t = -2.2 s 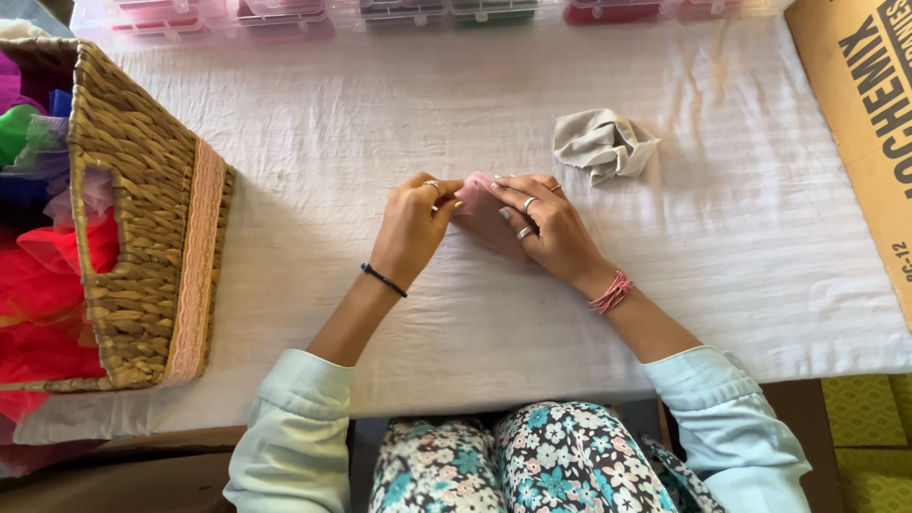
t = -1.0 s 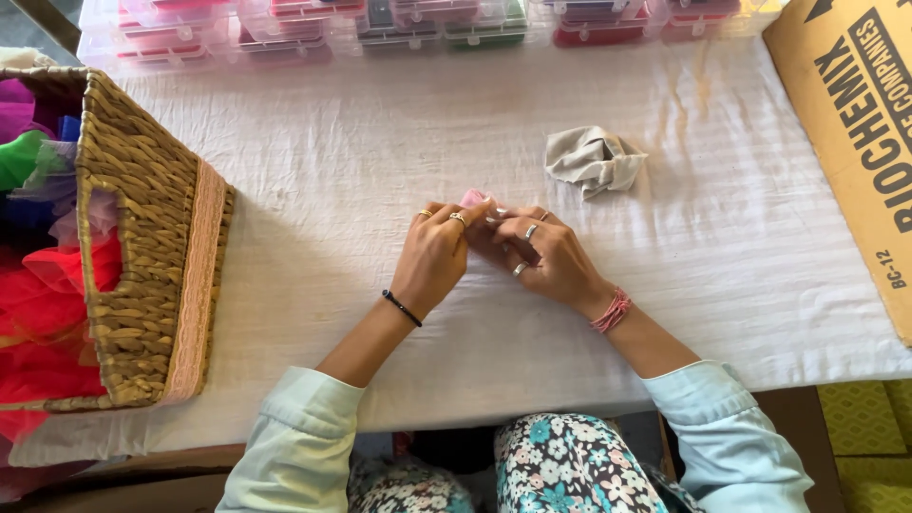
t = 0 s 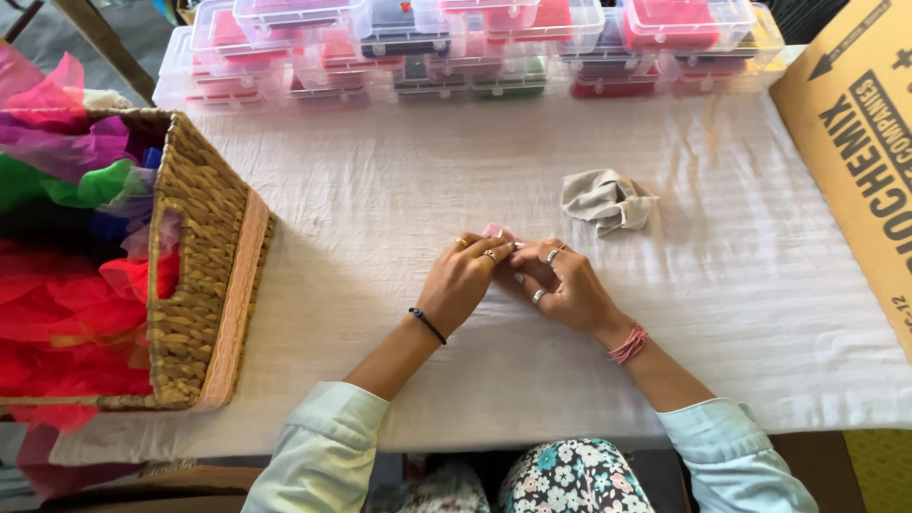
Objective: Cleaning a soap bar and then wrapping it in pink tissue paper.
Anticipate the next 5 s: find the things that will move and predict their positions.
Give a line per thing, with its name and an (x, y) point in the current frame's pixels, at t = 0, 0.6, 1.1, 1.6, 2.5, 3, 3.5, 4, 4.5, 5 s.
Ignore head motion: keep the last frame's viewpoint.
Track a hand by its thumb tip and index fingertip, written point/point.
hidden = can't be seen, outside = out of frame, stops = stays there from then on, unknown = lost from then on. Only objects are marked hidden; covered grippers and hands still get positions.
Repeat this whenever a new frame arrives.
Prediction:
soap bar wrapped in pink tissue: (506, 261) (524, 266) (524, 271) (521, 269) (527, 276) (527, 274) (528, 275) (525, 279) (512, 273) (510, 263)
left hand: (494, 264)/(508, 246) (493, 260)/(508, 244) (493, 258)/(508, 236) (496, 265)/(521, 232) (505, 261)/(514, 241) (505, 263)/(516, 241) (507, 261)/(522, 235) (504, 263)/(530, 235) (507, 270)/(527, 241) (543, 311)/(520, 239)
right hand: (523, 279)/(516, 258) (525, 247)/(529, 231) (547, 264)/(531, 250) (545, 274)/(531, 248) (566, 317)/(577, 313) (556, 317)/(559, 268) (567, 303)/(567, 274) (558, 310)/(547, 299) (541, 275)/(532, 262) (544, 269)/(536, 268)

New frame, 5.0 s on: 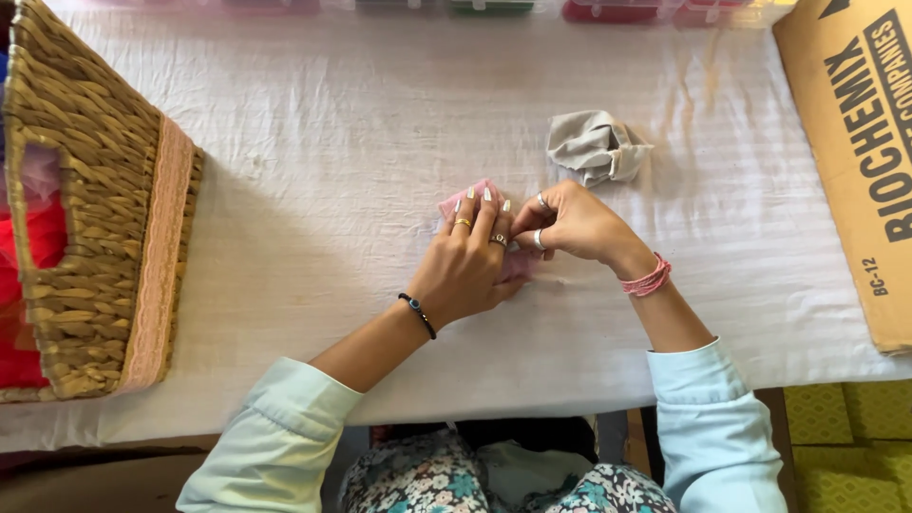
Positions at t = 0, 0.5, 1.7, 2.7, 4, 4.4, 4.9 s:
left hand: (521, 286)/(501, 205) (517, 260)/(506, 203) (524, 269)/(507, 204) (510, 250)/(508, 215) (494, 239)/(481, 180) (479, 258)/(464, 168) (500, 293)/(495, 201)
right hand: (524, 240)/(516, 238) (534, 257)/(518, 239) (516, 245)/(512, 235) (525, 261)/(519, 250) (519, 261)/(492, 192) (509, 263)/(489, 203) (514, 254)/(499, 211)

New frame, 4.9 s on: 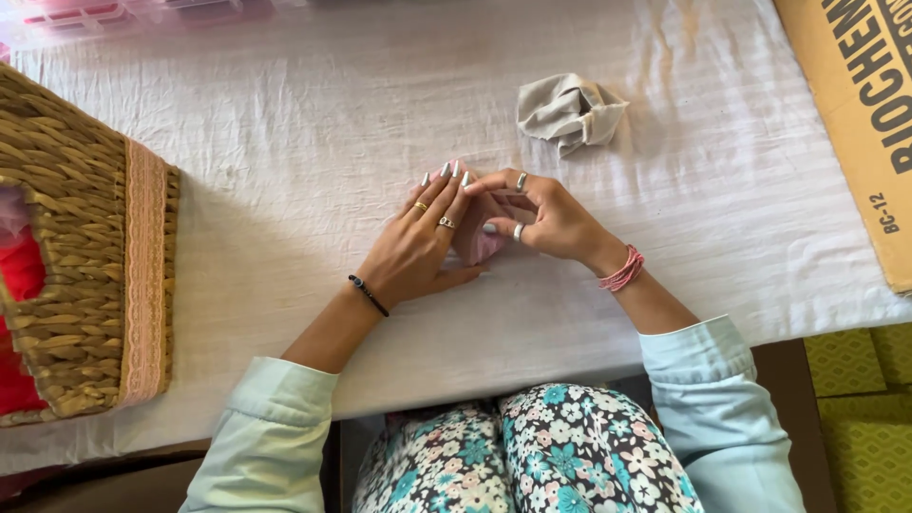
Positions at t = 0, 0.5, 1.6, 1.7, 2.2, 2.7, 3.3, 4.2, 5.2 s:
soap bar wrapped in pink tissue: (470, 222) (475, 215) (476, 217) (483, 222) (489, 232) (491, 233) (479, 226) (480, 226) (501, 235)
left hand: (482, 273)/(463, 181) (467, 230)/(468, 180) (476, 225)/(464, 188) (483, 229)/(477, 188) (478, 235)/(493, 205) (480, 234)/(497, 212) (486, 236)/(497, 210) (489, 241)/(474, 206) (506, 258)/(501, 210)
right hand: (489, 233)/(467, 190) (508, 218)/(482, 175) (519, 163)/(510, 176) (516, 167)/(514, 185) (515, 174)/(511, 200) (512, 173)/(512, 188) (539, 152)/(527, 148) (505, 197)/(499, 191) (509, 198)/(500, 187)

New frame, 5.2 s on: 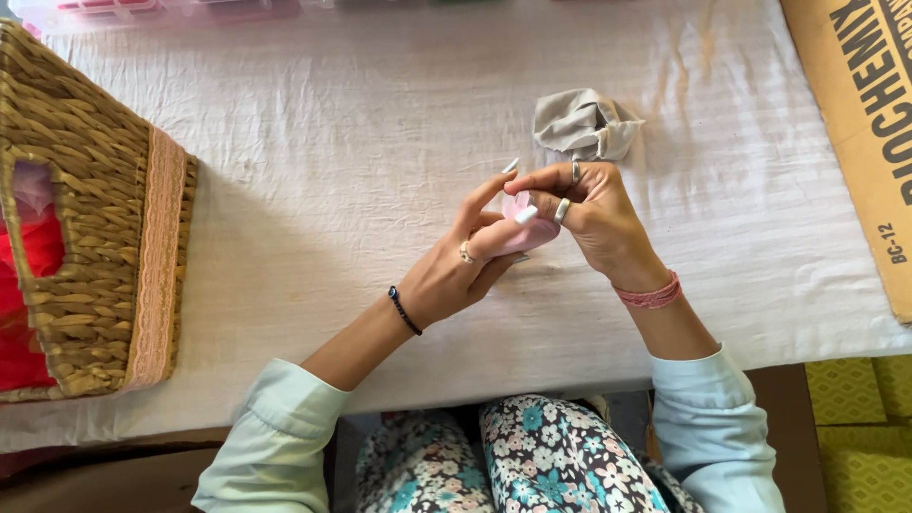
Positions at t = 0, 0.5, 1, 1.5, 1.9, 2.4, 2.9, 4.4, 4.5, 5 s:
soap bar wrapped in pink tissue: (519, 235) (494, 230) (494, 225) (483, 207) (476, 219) (472, 223) (485, 223) (496, 215) (492, 210) (457, 179)
left hand: (522, 258)/(522, 208) (505, 251)/(494, 197) (500, 238)/(490, 190) (467, 195)/(464, 162) (457, 200)/(459, 161) (459, 219)/(451, 190) (454, 216)/(465, 192) (456, 194)/(466, 175) (452, 188)/(461, 171) (417, 161)/(420, 152)
right hand: (528, 199)/(519, 187) (532, 181)/(520, 185) (508, 228)/(495, 187) (515, 210)/(509, 166) (506, 223)/(501, 201) (497, 231)/(493, 200) (516, 188)/(511, 205) (528, 179)/(503, 194) (537, 167)/(510, 198) (531, 190)/(520, 161)

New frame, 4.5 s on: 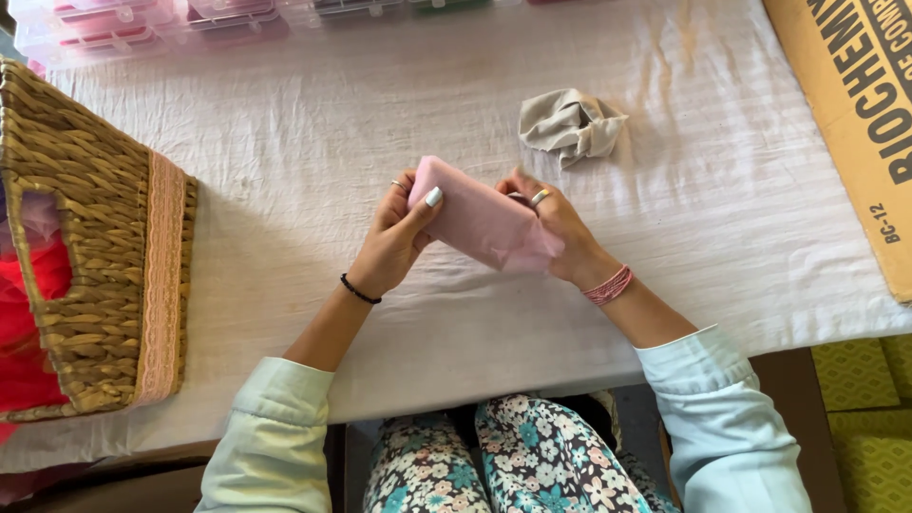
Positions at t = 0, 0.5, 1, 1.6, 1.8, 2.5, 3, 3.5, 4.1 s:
soap bar wrapped in pink tissue: (475, 215) (437, 187) (464, 204) (483, 215) (482, 211) (433, 182) (451, 189) stops
left hand: (432, 197)/(441, 179) (397, 172)/(401, 163) (421, 188)/(442, 184) (439, 195)/(458, 187) (437, 196)/(457, 188) (402, 181)/(406, 176) (426, 190)/(424, 180) (424, 186)/(412, 172) (423, 188)/(392, 148)
right hand: (516, 172)/(493, 203) (510, 195)/(498, 167) (514, 189)/(506, 187) (502, 202)/(504, 190) (510, 194)/(527, 180) (516, 191)/(508, 149) (496, 198)/(501, 147) (495, 196)/(491, 163) (488, 192)/(482, 180)

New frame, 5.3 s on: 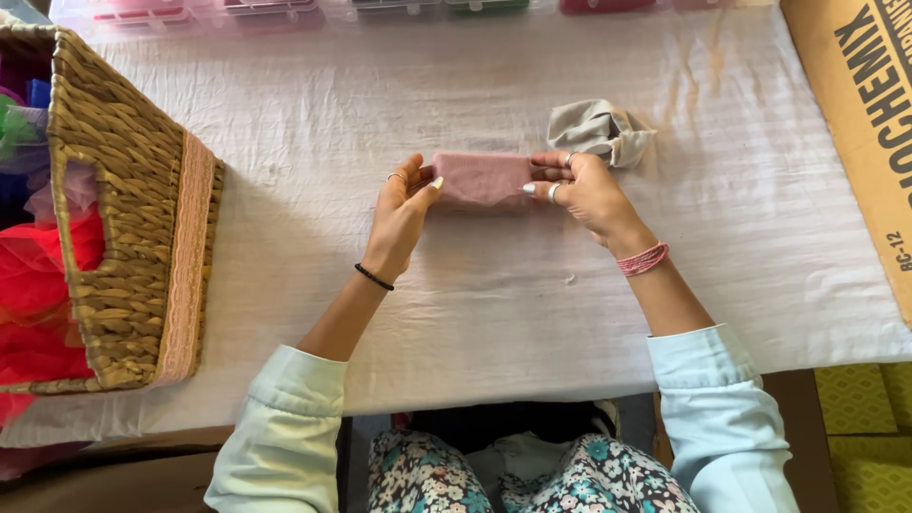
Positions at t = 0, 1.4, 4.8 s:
soap bar wrapped in pink tissue: (480, 181) (482, 189) (463, 212)
crumpled grey cloth: (598, 133) (598, 133) (560, 119)
left hand: (433, 184)/(420, 155) (445, 207)/(431, 167) unknown
right hand: (529, 188)/(530, 160) (524, 199)/(526, 161) (541, 167)/(557, 141)

